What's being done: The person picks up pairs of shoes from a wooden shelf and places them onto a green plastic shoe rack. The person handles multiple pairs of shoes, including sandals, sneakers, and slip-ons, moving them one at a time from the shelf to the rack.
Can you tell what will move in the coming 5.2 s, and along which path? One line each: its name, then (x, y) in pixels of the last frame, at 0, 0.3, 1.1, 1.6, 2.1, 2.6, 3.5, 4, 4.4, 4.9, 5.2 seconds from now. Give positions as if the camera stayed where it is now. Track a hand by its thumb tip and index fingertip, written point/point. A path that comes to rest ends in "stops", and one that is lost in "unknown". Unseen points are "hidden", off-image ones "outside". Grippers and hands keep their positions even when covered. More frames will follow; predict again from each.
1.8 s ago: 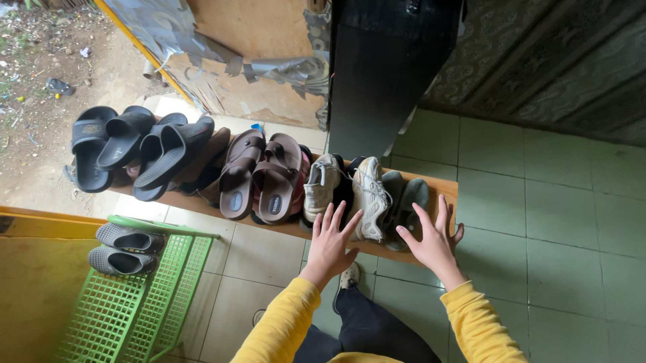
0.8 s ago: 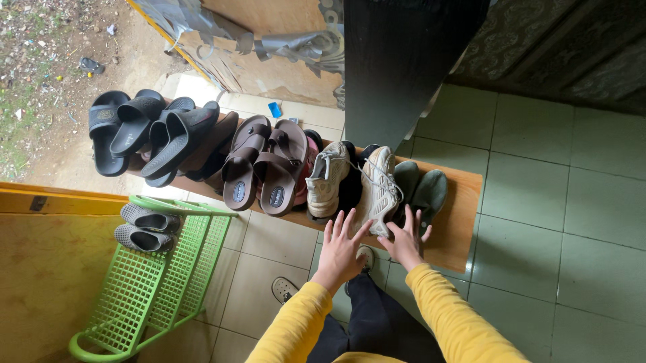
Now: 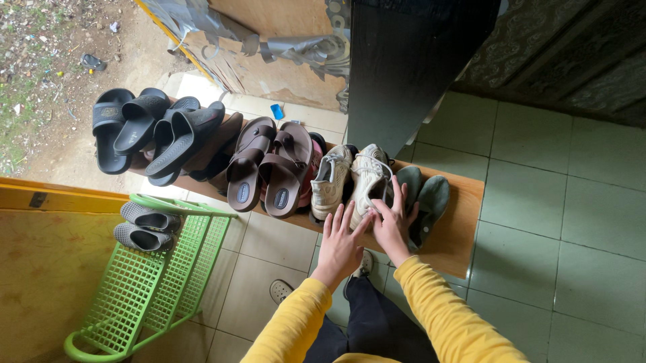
white lace-up sneaker: (369, 182) (362, 180) (267, 164) (187, 196) (145, 234) (121, 253) (92, 239) (112, 199) (121, 189) (134, 187) (131, 189)
left hand: (360, 250)/(371, 211) (358, 248)/(368, 207) (285, 229)/(282, 190) (226, 257)/(212, 233) (184, 285)/(159, 264) (165, 295)/(140, 278) (124, 257)/(102, 243) (125, 235)/(88, 217) (128, 228)/(94, 213) (137, 233)/(108, 218) (136, 240)/(108, 226)
right hand: (373, 212)/(371, 205) (374, 211)/(371, 203) (297, 204)/(291, 195) (228, 248)/(220, 239) (175, 273)/(172, 267) (153, 289)/(147, 282) (115, 247)/(104, 244) (128, 200)/(122, 197) (139, 190)/(131, 190) (161, 189)/(156, 188) (153, 194)/(150, 192)

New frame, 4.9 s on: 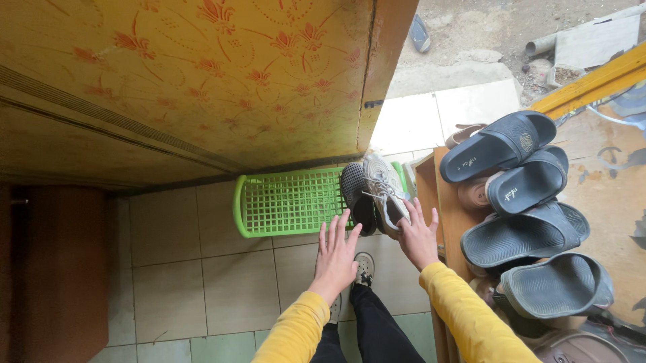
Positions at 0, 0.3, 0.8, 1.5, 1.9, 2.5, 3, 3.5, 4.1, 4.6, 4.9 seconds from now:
white lace-up sneaker: (386, 192) (382, 190) (380, 191) (354, 205) stops
left hand: (355, 264)/(358, 225) (348, 267)/(349, 229) (336, 274)/(337, 238) (347, 277)/(345, 233) (356, 305)/(356, 257) outside/(394, 353) outside outside outside outside outside
right hand: (401, 231)/(400, 226) (391, 224)/(393, 221) (392, 228)/(395, 224) (380, 232)/(388, 216) (368, 276)/(384, 248) outside outside outside outside outside outside

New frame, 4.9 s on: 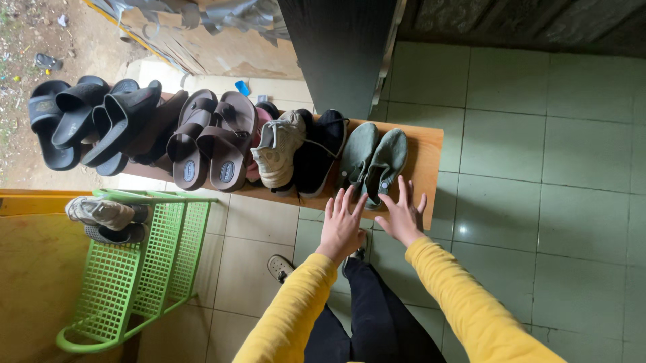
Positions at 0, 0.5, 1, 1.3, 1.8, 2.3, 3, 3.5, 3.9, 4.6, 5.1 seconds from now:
green slip-on shoe: (386, 166) (390, 168) (392, 185) (391, 196) (365, 235) (228, 283) (129, 303) (111, 294) (103, 291) (87, 266) (95, 248)
left hand: (363, 232)/(365, 192) (364, 239)/(364, 201) (345, 246)/(338, 212) (342, 252)/(334, 220) (315, 286)/(309, 254) (225, 330)/(205, 298) (174, 328)/(137, 309) (161, 316)/(124, 305) (156, 311)/(121, 305) (115, 293)/(76, 287) (110, 287)/(73, 281)
right hand: (377, 221)/(380, 195) (372, 222)/(378, 209) (385, 234)/(385, 220) (388, 241)/(390, 230) (362, 281)/(363, 274) (255, 327)/(251, 321) (173, 318)/(161, 321) (154, 297)/(141, 302) (141, 289)/(129, 292) (114, 266)/(110, 266) (121, 245)/(118, 247)

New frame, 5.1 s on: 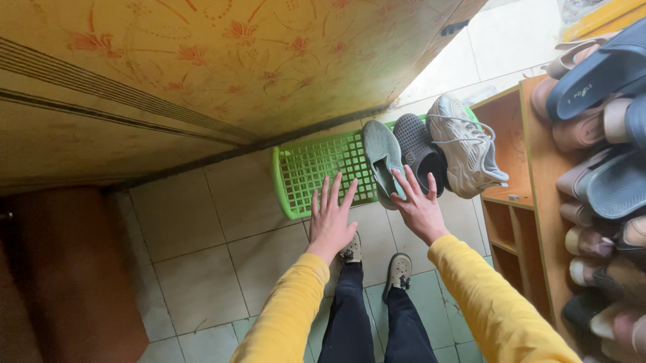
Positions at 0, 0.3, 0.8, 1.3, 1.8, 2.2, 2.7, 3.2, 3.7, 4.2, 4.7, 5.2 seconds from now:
green slip-on shoe: (384, 162) (386, 160) (388, 153) (385, 154) (353, 155) stops
left hand: (355, 225)/(354, 179) (357, 225)/(358, 179) (356, 224)/(357, 178) (364, 225)/(361, 179) (377, 229)/(377, 178) (424, 239)/(441, 184) (511, 313)/(572, 270) outside outside outside outside outside
right hand: (401, 205)/(396, 199) (403, 202)/(399, 197) (404, 197)/(403, 195) (404, 197)/(401, 195) (400, 211)/(411, 186) (455, 231)/(505, 203) (543, 324)/(616, 306) outside outside outside outside outside

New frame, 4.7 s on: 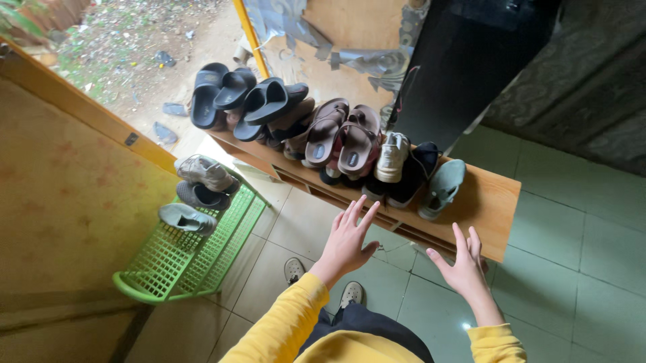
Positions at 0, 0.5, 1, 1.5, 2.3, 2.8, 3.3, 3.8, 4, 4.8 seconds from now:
green slip-on shoe: (442, 189) (442, 189) (442, 189) (442, 189) (442, 189) (442, 189) (447, 193) (458, 198) (471, 189) (494, 157)
left hand: (377, 246)/(377, 202) (408, 229)/(419, 191) (437, 202)/(458, 167) (451, 205)/(476, 168) (457, 206)/(473, 168) (449, 213)/(460, 175) (444, 217)/(450, 181) (444, 219)/(451, 182) (454, 212)/(452, 180) (486, 189)/(462, 172)
right hand: (430, 253)/(458, 225) (454, 256)/(484, 237) (469, 218)/(505, 206) (458, 206)/(492, 187) (475, 208)/(496, 192) (459, 202)/(474, 190) (453, 205)/(465, 203) (467, 199)/(471, 205) (487, 194)/(490, 203) (513, 171)/(517, 176)

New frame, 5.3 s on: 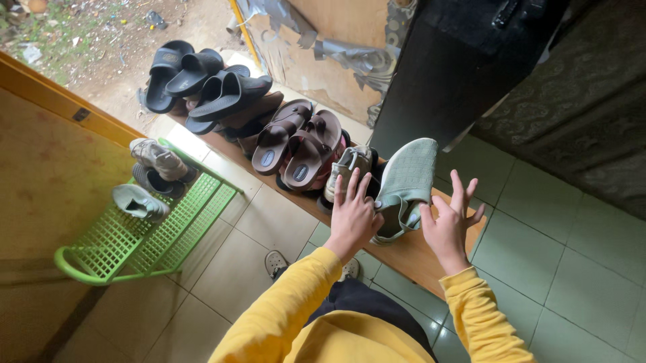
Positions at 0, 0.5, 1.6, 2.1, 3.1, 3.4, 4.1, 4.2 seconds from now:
green slip-on shoe: (405, 189) (339, 186) (152, 259) (121, 249) (75, 202) (81, 199) (100, 194) (100, 194)
left hand: (379, 217)/(366, 206) (326, 213)/(316, 201) (190, 274)/(179, 271) (171, 267)/(160, 266) (135, 225)/(130, 230) (134, 220)/(129, 225) (150, 215)/(147, 219) (152, 217)/(148, 220)
right hand: (421, 206)/(427, 205) (371, 197)/(375, 197) (210, 245)/(216, 239) (177, 232)/(181, 226) (132, 194)/(134, 191) (130, 193)/(133, 189) (142, 190)/(143, 187) (141, 191)/(141, 187)

